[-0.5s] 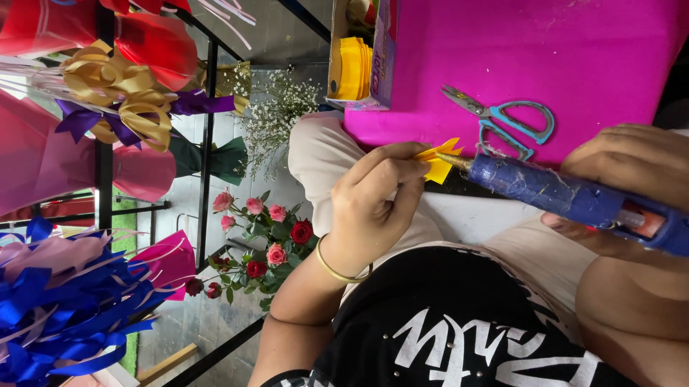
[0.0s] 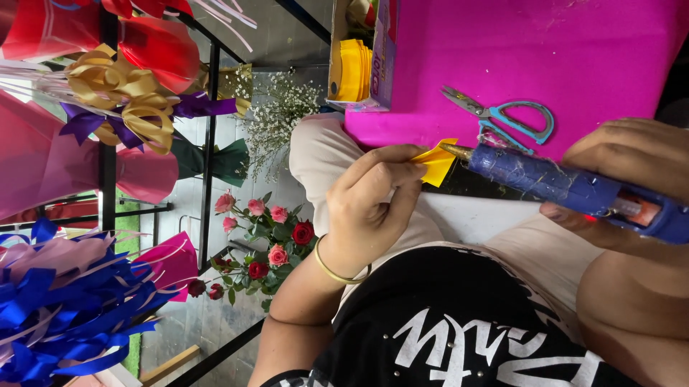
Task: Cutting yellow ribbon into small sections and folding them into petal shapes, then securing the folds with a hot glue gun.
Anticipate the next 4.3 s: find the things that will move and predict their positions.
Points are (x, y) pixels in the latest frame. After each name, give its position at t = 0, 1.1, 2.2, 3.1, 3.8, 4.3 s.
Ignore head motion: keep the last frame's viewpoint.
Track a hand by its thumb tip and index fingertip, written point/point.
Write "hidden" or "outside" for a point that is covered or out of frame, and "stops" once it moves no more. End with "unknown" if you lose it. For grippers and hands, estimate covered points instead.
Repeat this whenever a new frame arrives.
yellow ribbon petal: (436, 162) (430, 159) (469, 170) (469, 189) (473, 182) (461, 187)
blue hot glue gun: (565, 186) (614, 17) (540, 76) stops
left hand: (414, 171)/(418, 174) (419, 165)/(396, 125) (455, 176)/(438, 127) (468, 185)/(470, 176) (458, 178)/(456, 170) (453, 184)/(459, 175)
right hand: (539, 204)/(564, 185) (599, 31)/(608, 40) (482, 176)/(485, 151) (477, 178)/(484, 175) (484, 181)/(489, 159) (493, 164)/(484, 152)

